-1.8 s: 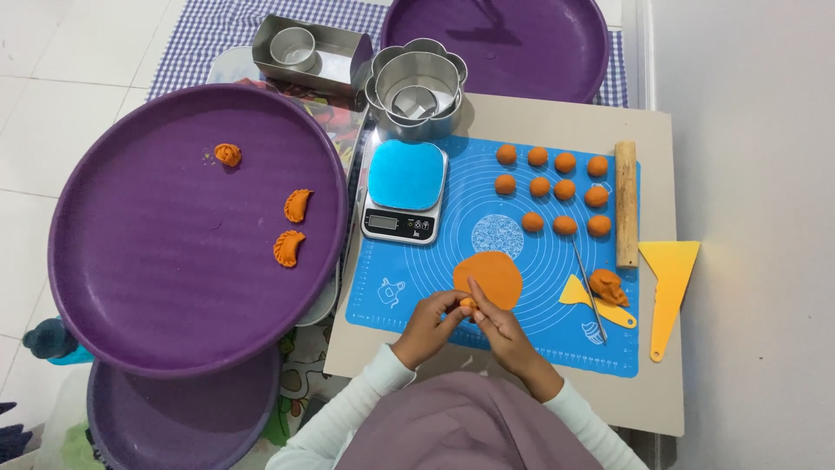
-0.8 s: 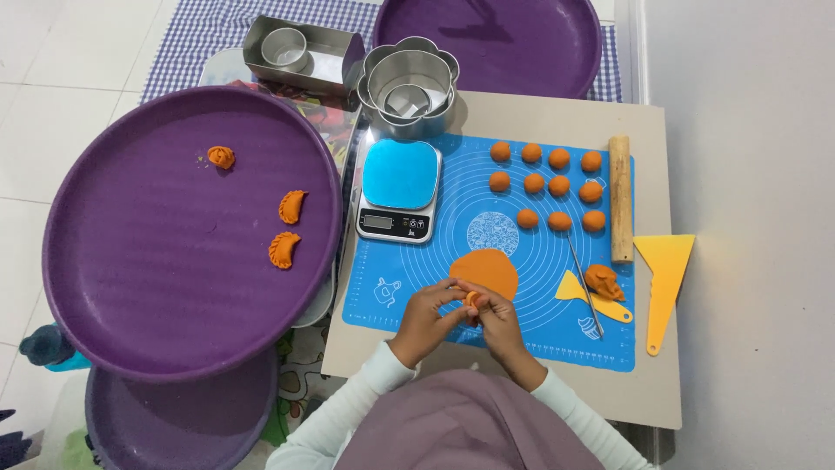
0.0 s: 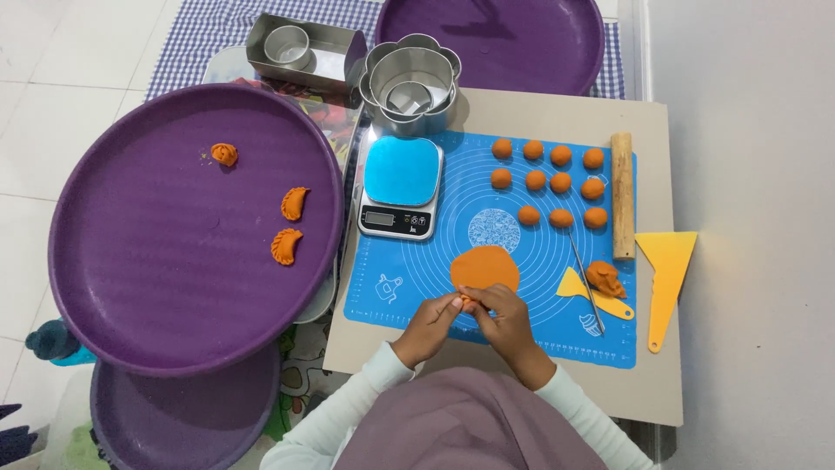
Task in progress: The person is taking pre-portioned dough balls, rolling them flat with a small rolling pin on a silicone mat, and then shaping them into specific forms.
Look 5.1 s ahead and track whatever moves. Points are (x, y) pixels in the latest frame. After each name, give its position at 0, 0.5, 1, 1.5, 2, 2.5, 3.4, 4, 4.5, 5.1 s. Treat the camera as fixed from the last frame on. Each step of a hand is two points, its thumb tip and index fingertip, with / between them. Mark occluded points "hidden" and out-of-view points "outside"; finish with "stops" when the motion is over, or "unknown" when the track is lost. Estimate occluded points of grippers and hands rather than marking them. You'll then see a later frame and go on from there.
small piece of orange dough: (467, 303) (453, 297) (468, 307) (453, 302) (461, 311) (460, 318) (450, 322) (467, 324) (464, 318) (456, 317)
left hand: (460, 292)/(474, 313) (456, 287)/(470, 291) (467, 308)/(482, 303) (457, 301)/(460, 301) (450, 297)/(470, 309) (459, 304)/(475, 308) (445, 300)/(455, 319) (467, 308)/(460, 334) (477, 319)/(478, 324) (473, 316)/(472, 322)
right hand: (459, 306)/(458, 288) (461, 306)/(450, 283) (465, 302)/(461, 293) (469, 308)/(451, 293) (455, 312)/(456, 304) (448, 324)/(465, 316) (439, 332)/(443, 293) (449, 332)/(455, 308) (457, 323)/(457, 304) (447, 335)/(451, 303)

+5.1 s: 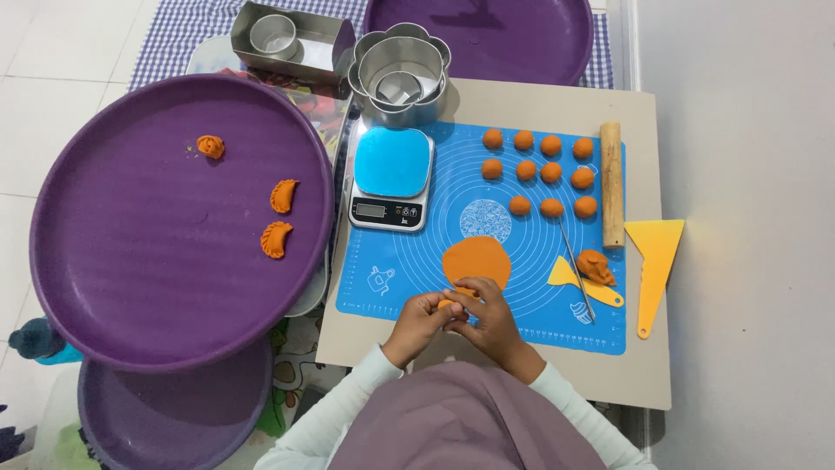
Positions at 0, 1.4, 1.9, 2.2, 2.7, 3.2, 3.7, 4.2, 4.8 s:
small piece of orange dough: (449, 305) (452, 313) (453, 319) (461, 310) (455, 310) (468, 306) (457, 306) stops
left hand: (465, 303)/(464, 309) (467, 310)/(466, 317) (455, 302)/(466, 289) (454, 303)/(468, 291) (456, 297)/(466, 293) (466, 318)/(477, 316) (451, 296)/(462, 314) (477, 312)/(478, 303) (467, 300)/(469, 304)
right hand: (440, 324)/(444, 291) (443, 326)/(445, 295) (442, 327)/(446, 293) (448, 321)/(455, 283) (450, 314)/(443, 292) (464, 302)/(456, 291) (447, 321)/(447, 290) (456, 312)/(455, 303) (449, 313)/(452, 293)

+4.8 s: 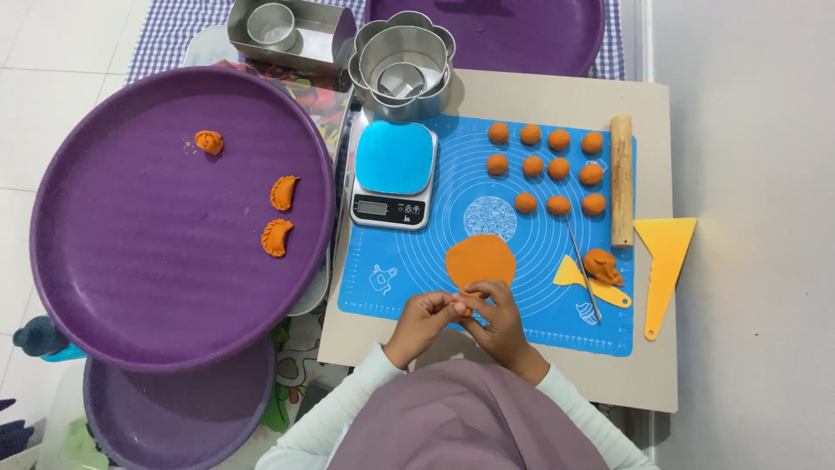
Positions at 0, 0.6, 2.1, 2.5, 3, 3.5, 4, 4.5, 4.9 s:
small piece of orange dough: (462, 307) (451, 300) (460, 316) (458, 311) (457, 327) (459, 324) (461, 322) stops
left hand: (470, 302)/(472, 306) (458, 295)/(464, 283) (460, 317)/(468, 327) (463, 311)/(476, 313) (455, 318)/(458, 338) (454, 315)/(467, 329) (462, 315)/(462, 326) (460, 304)/(473, 300) (462, 313)/(473, 300)
right hand: (452, 314)/(454, 294) (450, 318)/(453, 289) (457, 328)/(444, 302) (466, 317)/(438, 298) (444, 334)/(435, 306) (455, 305)/(434, 302) (444, 327)/(436, 293) (454, 321)/(453, 306) (457, 315)/(447, 305)

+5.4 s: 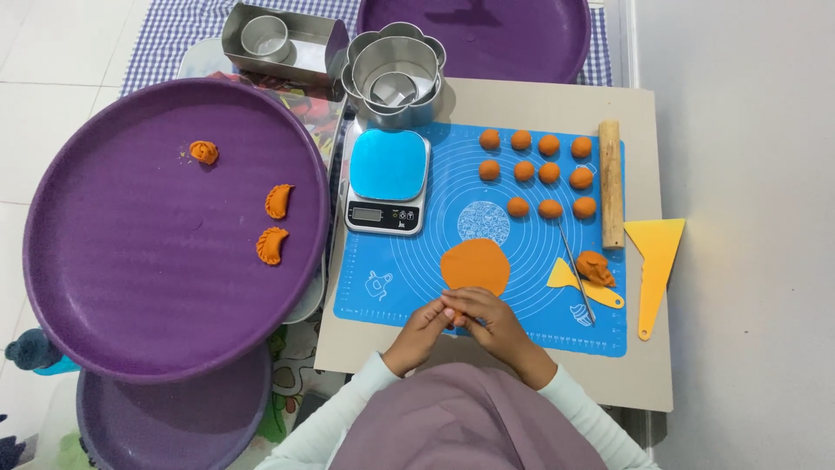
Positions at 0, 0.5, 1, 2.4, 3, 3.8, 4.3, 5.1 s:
left hand: (453, 309)/(467, 314) (461, 312)/(473, 313) (445, 298)/(459, 309) (472, 322)/(482, 314) (460, 303)/(465, 307) (471, 321)/(480, 313) (455, 308)/(463, 305) (457, 314)/(466, 319)
right hand: (450, 319)/(440, 298) (457, 314)/(442, 307) (442, 324)/(434, 293) (462, 322)/(456, 316) (456, 322)/(456, 295) (468, 327)/(446, 299) (457, 323)/(448, 292) (456, 313)/(435, 303)

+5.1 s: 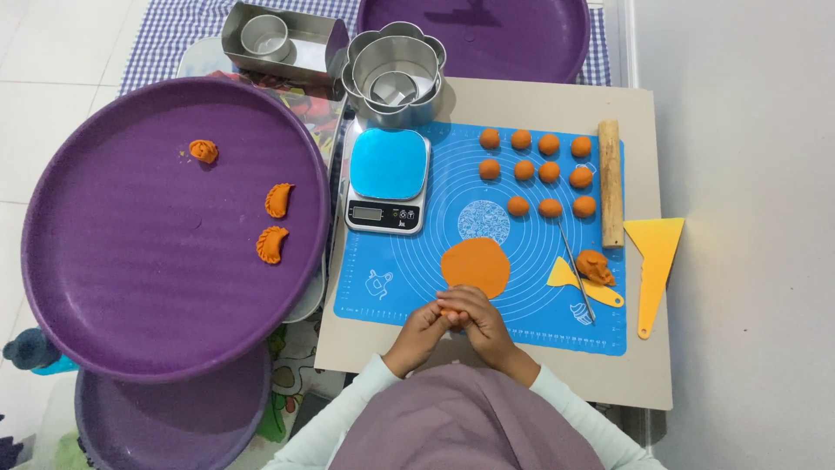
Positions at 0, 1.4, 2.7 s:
small piece of orange dough: (451, 315) (452, 315) (405, 275)
left hand: (457, 312)/(466, 316) (460, 319)/(467, 318) (406, 276)/(419, 280)
right hand: (457, 310)/(435, 301) (449, 321)/(448, 310) (538, 266)/(549, 246)

